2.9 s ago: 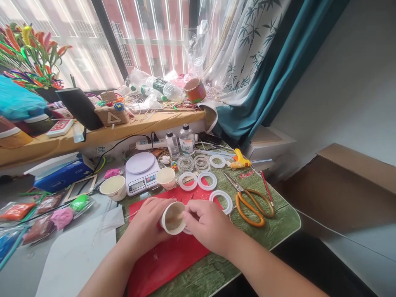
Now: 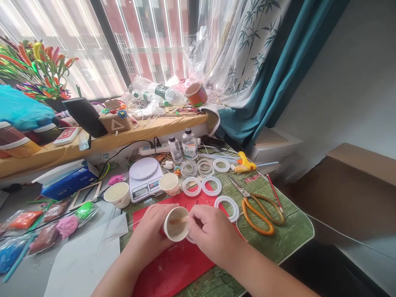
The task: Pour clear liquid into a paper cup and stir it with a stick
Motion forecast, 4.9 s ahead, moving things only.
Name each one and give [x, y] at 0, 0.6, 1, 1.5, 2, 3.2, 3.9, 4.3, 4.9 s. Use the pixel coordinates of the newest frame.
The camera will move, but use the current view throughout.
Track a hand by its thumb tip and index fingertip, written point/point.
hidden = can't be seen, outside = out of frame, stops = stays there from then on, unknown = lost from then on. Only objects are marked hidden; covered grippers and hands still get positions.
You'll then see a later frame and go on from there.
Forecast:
wooden stirring stick: [179, 220] [182, 216] [183, 215] [183, 213] [180, 225] [181, 216] [177, 227] [178, 227] [178, 224]
right hand: [191, 220]/[202, 230] [191, 220]/[201, 229] [190, 218]/[200, 227] [191, 216]/[201, 223] [189, 220]/[200, 226] [190, 215]/[199, 220] [189, 219]/[197, 226] [189, 216]/[198, 222] [187, 216]/[197, 221]

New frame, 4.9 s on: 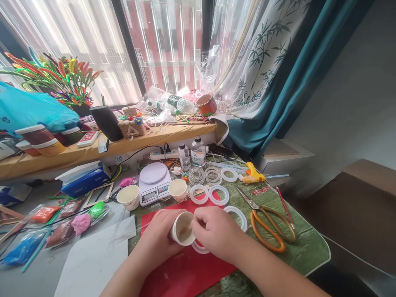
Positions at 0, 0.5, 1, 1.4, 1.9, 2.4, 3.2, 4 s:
wooden stirring stick: [187, 230] [190, 226] [191, 223] stops
left hand: [185, 237]/[189, 220] [185, 239]/[190, 222] [185, 243]/[189, 222] [185, 242]/[189, 216] [183, 237]/[185, 214] [175, 241]/[186, 214] [173, 236]/[184, 213] [174, 233]/[183, 211]
right hand: [195, 223]/[205, 229] [197, 222]/[210, 232] [197, 225]/[210, 237] [197, 221]/[208, 233] [196, 220]/[208, 231] [194, 223]/[204, 232] [196, 219]/[207, 228] [197, 221]/[208, 231]

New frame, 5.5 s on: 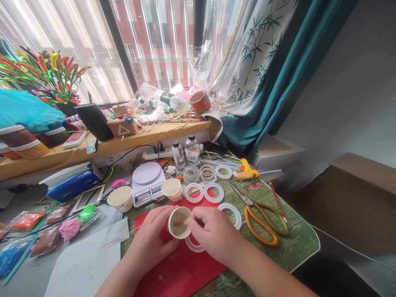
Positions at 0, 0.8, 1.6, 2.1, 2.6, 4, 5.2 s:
wooden stirring stick: [183, 223] [183, 218] [187, 223] [185, 227] [182, 226] [187, 216] [183, 217]

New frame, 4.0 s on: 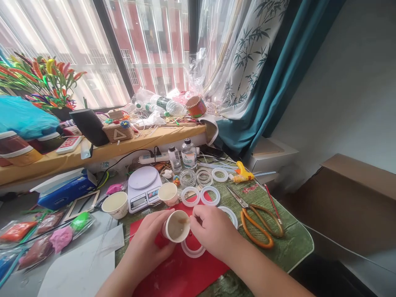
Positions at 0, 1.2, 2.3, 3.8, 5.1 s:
right hand: [193, 222]/[201, 230] [190, 223]/[200, 230] [190, 224]/[200, 231] [190, 219]/[199, 229] [184, 221]/[192, 229]

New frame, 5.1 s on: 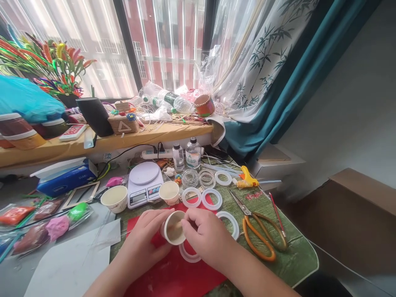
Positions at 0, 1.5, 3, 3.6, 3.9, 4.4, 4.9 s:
right hand: [185, 223]/[193, 232] [190, 220]/[198, 231] [193, 225]/[203, 234] [191, 224]/[201, 234] [192, 225]/[202, 234] [191, 225]/[200, 236] [191, 224]/[199, 236]

